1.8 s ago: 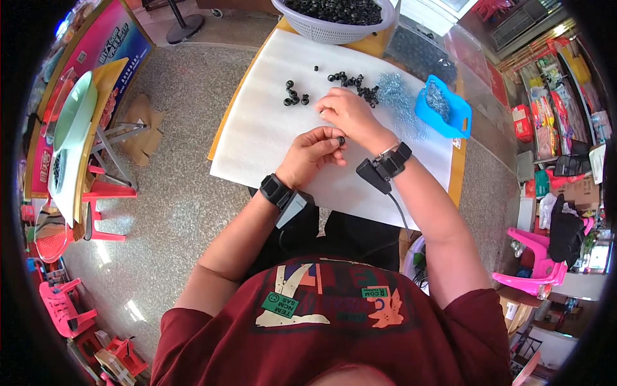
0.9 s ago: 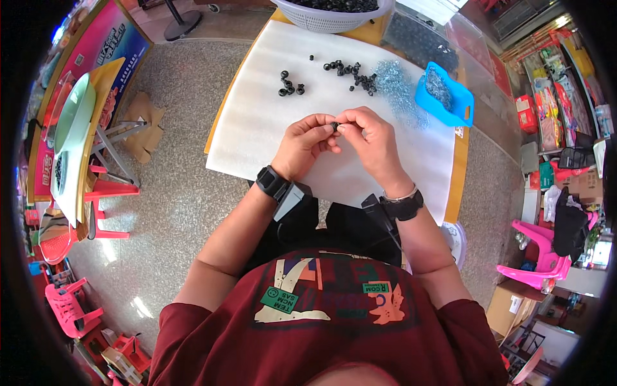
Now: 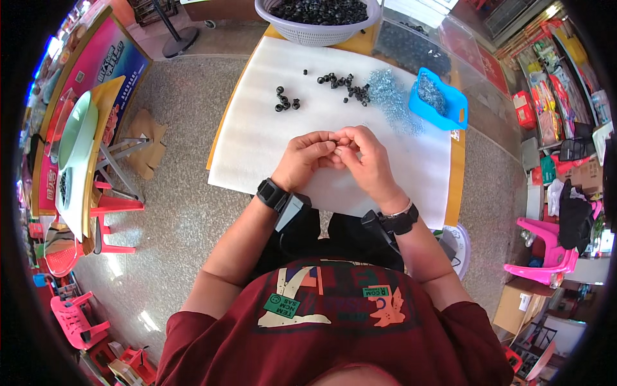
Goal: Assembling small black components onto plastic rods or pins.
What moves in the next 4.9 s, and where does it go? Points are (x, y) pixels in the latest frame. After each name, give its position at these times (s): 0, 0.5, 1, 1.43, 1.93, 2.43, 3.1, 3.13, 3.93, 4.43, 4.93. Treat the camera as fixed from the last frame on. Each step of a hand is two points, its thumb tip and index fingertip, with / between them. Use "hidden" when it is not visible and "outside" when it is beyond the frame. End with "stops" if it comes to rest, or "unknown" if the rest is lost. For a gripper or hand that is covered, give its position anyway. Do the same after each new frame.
black plastic ball housing: (335, 144) (333, 142) (372, 99) hidden hidden hidden hidden hidden hidden hidden hidden
black plastic ball housing: (296, 106) (296, 106) (296, 106) (296, 106) (297, 105) (326, 130) (332, 142) (332, 142) (329, 139) (329, 138) (326, 135)
left hand: (330, 141)/(340, 139) (326, 139)/(336, 137) (329, 143)/(337, 133) (331, 144)/(339, 138) (335, 144)/(343, 138) (321, 133)/(327, 128) (325, 141)/(334, 134) (324, 141)/(333, 134) (322, 139)/(331, 133) (321, 137)/(331, 132) (319, 134)/(329, 129)
right hand: (344, 147)/(340, 140) (346, 149)/(343, 142) (380, 100)/(381, 93) (378, 74)/(374, 68) (303, 107)/(302, 99) (331, 135)/(327, 125) (343, 143)/(341, 138) (344, 143)/(341, 139) (367, 124)/(363, 119) (338, 135)/(337, 131) (350, 127)/(344, 119)

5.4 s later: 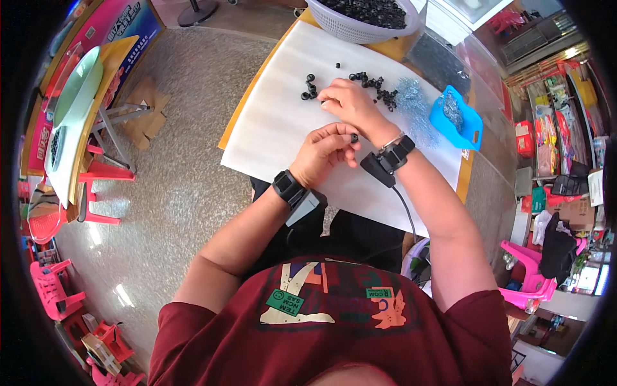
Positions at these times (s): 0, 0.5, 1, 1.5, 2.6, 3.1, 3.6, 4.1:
black plastic ball housing: hidden hidden hidden hidden hidden hidden (306, 98) (357, 104)
small black plunger: (322, 102) (364, 122) (362, 136) (363, 140) (368, 143) hidden hidden hidden
left hand: (345, 136)/(355, 133) (341, 130)/(351, 125) (347, 136)/(356, 130) (352, 139)/(359, 134) (355, 143)/(357, 127) (352, 143)/(359, 136) (352, 140)/(361, 136) (348, 136)/(355, 129)
right hand: (328, 103)/(323, 96) (370, 125)/(364, 118) (364, 140)/(364, 135) (368, 143)/(370, 137) (368, 148)/(367, 138) (422, 66)/(420, 57) (313, 100)/(301, 94) (365, 110)/(357, 100)

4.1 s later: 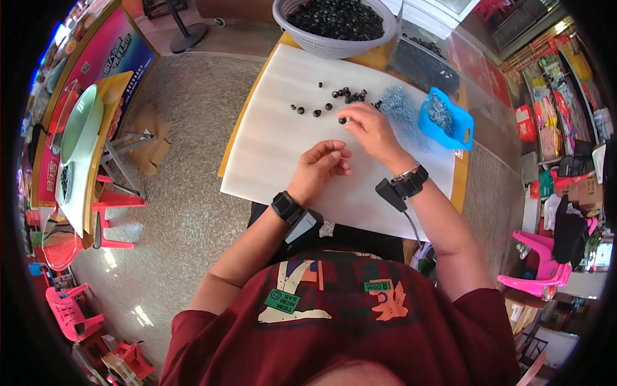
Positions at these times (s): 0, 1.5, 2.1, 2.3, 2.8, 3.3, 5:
black plastic ball housing: (342, 121) (330, 151) (336, 152) (339, 153) stops
right hand: (350, 125)/(342, 117) (392, 173)/(393, 170) (412, 167)/(413, 162) (383, 160)/(385, 155) (349, 158)/(355, 159) (362, 115)/(362, 114) (355, 157)/(354, 152)

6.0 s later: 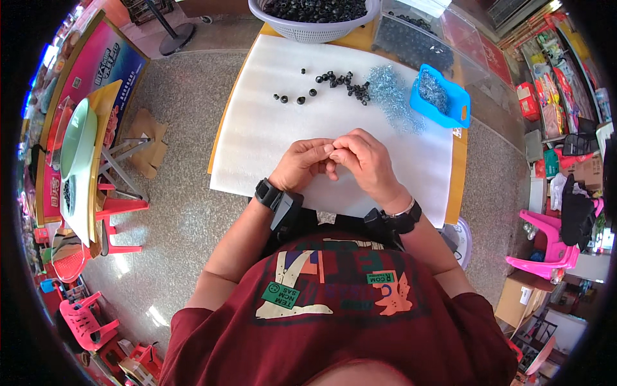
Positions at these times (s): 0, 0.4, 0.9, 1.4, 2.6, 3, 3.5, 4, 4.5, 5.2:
black plastic ball housing: (301, 99) (301, 99) (301, 99) (301, 99) (324, 121) (334, 143) (335, 147) (332, 142) (337, 146) hidden
left hand: (328, 144)/(342, 148) (326, 143)/(341, 145) (323, 142)/(338, 143) (329, 144)/(337, 135) (317, 131)/(326, 123) (326, 141)/(333, 139) (325, 144)/(334, 143) (324, 141)/(333, 137) (331, 146)/(339, 142) (334, 146)/(340, 144)
right hand: (336, 152)/(340, 148) (337, 154)/(341, 147) (336, 151)/(337, 142) (346, 143)/(345, 133) (334, 123)/(329, 116) (342, 147)/(341, 141) (342, 150)/(346, 147) (340, 146)/(345, 144) (343, 149)/(349, 148) (342, 144)/(351, 149)

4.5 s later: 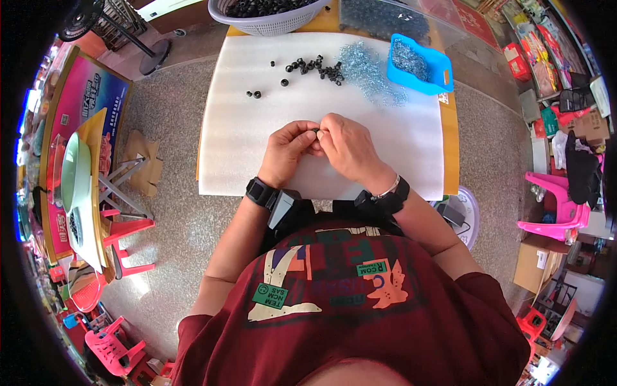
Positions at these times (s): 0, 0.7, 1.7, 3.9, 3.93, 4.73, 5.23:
small black plunger: hidden hidden hidden hidden hidden (337, 106) (314, 123)
right hand: (323, 133)/(329, 131) (320, 128)/(331, 132) (326, 136)/(328, 129) (320, 128)/(317, 122) (320, 129)/(317, 123) (338, 109)/(336, 103) (320, 124)/(316, 120)

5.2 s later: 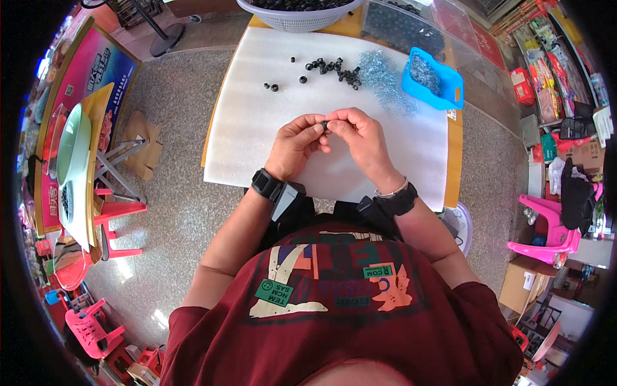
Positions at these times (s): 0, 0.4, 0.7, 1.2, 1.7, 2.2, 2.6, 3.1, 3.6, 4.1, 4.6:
black plastic ball housing: (325, 124) (326, 126) (326, 126) (328, 129) (330, 131) (328, 130) (324, 129) hidden hidden hidden (363, 72)
right hand: (335, 124)/(331, 120) (338, 128)/(334, 119) (341, 127)/(337, 119) (339, 131)/(332, 123) (339, 133)/(334, 126) (334, 135)/(333, 124) (332, 133)/(328, 125) (330, 135)/(328, 127) (322, 133)/(320, 124) (329, 132)/(325, 122) (366, 79)/(367, 72)

